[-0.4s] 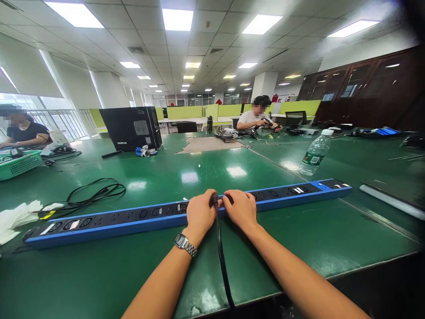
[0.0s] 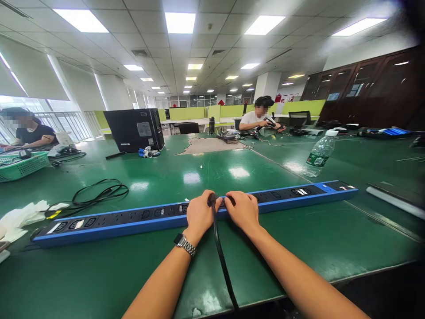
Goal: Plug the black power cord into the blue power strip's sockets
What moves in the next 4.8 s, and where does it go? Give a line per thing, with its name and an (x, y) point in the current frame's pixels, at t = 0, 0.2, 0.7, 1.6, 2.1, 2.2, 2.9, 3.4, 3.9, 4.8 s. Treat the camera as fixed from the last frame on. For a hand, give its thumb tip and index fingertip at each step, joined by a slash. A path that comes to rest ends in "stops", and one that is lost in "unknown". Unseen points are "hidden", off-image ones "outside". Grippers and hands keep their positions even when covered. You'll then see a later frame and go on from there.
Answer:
black power cord with plug: (220, 253) (218, 255) (212, 256) (209, 255) (204, 253) (204, 253) (219, 256) (221, 255) (273, 239) (278, 236)
left hand: (219, 199)/(215, 196) (221, 200)/(217, 196) (220, 203)/(219, 194) (217, 202)/(215, 194) (207, 200)/(208, 195) (208, 201)/(209, 195) (213, 209)/(211, 193) (212, 211)/(206, 200) (213, 218)/(207, 199) (201, 218)/(193, 201)
right hand: (228, 198)/(225, 197) (227, 197)/(225, 197) (228, 197)/(225, 197) (228, 197)/(225, 197) (228, 197)/(225, 197) (227, 197)/(225, 197) (228, 197)/(225, 196) (207, 192)/(211, 200) (242, 191)/(243, 194) (244, 192)/(243, 193)

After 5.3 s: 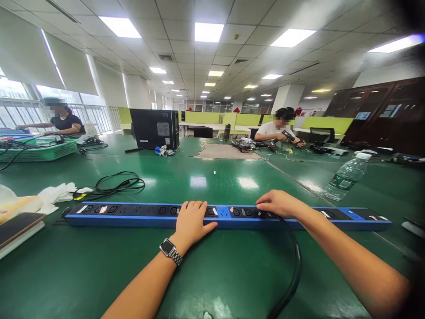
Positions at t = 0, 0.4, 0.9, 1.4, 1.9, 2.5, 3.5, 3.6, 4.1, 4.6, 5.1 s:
black power cord with plug: (298, 255) (291, 259) (290, 260) (294, 260) (292, 259) (291, 258) (289, 263) (289, 261) (266, 258) (249, 261) (242, 264)
left hand: (216, 223)/(209, 204) (216, 222)/(210, 204) (216, 222)/(210, 204) (215, 222)/(209, 204) (215, 222)/(209, 203) (215, 222)/(209, 203) (216, 222)/(214, 205) (216, 222)/(216, 207) (216, 223)/(219, 211) stops
right hand: (259, 206)/(256, 207) (257, 206)/(256, 207) (257, 205)/(257, 207) (258, 206)/(259, 209) (261, 201)/(260, 204) (261, 201)/(261, 205) (259, 207)/(259, 209) (258, 207)/(259, 209) (236, 198)/(235, 203) (223, 203)/(224, 207) (223, 205)/(224, 207)

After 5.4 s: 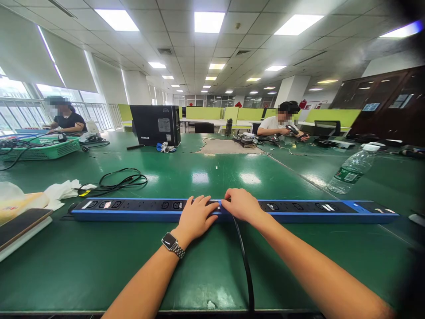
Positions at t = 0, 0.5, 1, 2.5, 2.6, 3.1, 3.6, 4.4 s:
black power cord with plug: (244, 257) (245, 255) (245, 255) (304, 253) (307, 253) (305, 253) (302, 254) (293, 256)
right hand: (224, 200)/(225, 202) (225, 200)/(225, 202) (226, 198)/(224, 201) (268, 198)/(269, 202) (268, 198)/(269, 202) (264, 198)/(264, 201) (263, 199)/(263, 201) (259, 201)/(260, 203)

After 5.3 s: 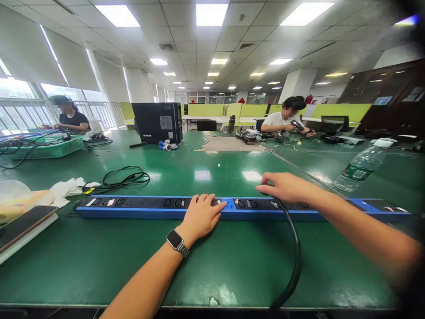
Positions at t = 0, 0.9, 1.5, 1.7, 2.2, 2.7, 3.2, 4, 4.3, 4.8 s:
black power cord with plug: (297, 246) (250, 256) (248, 254) (246, 254) (227, 252) (211, 253) (205, 253) (200, 257) (199, 256) (210, 245)
left hand: (219, 214)/(225, 204) (225, 215)/(225, 195) (228, 206)/(235, 197) (228, 206)/(234, 196) (209, 196)/(213, 186) (199, 201)/(203, 191) (195, 200)/(197, 192) (194, 206)/(196, 197) (194, 206)/(194, 196) (211, 191)/(209, 184)
right hand: (254, 190)/(260, 192) (223, 193)/(228, 203) (241, 200)/(251, 195) (235, 202)/(246, 197) stops

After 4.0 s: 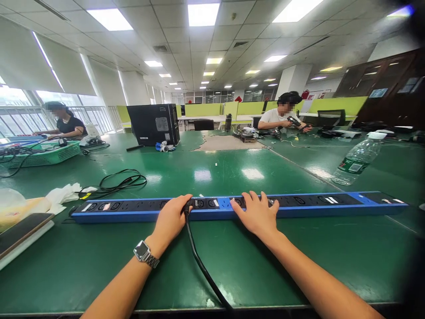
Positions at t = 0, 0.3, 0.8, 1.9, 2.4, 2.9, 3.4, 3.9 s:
black power cord with plug: (197, 257) (196, 256) (206, 245) (240, 252) (239, 250) (282, 240) (306, 239) (295, 245)
left hand: (189, 206)/(192, 197) (190, 206)/(189, 196) (205, 190)/(203, 184) (226, 205)/(228, 196) (225, 210)/(222, 201) (231, 213)/(225, 198) stops
right hand: (233, 201)/(242, 195) (233, 201)/(242, 195) (233, 200)/(242, 195) (238, 200)/(242, 195) (221, 197)/(225, 198) (253, 186)/(254, 196) (262, 191)/(263, 201) (261, 195)/(260, 201)

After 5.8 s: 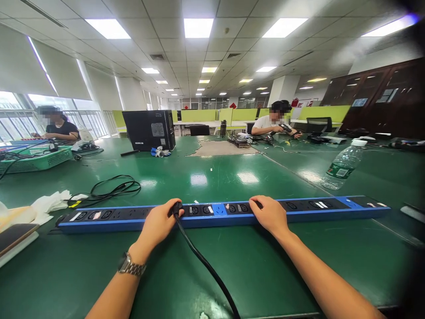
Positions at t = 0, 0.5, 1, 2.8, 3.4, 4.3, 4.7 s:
black power cord with plug: (203, 260) (119, 252) (159, 255) (179, 257) (206, 256) (232, 257) (213, 251)
left hand: (181, 210)/(181, 203) (154, 183)/(157, 188) (181, 204)/(181, 196) (185, 211)/(184, 202) (214, 206)/(212, 198) (221, 212)/(223, 201) (212, 198)/(212, 192)

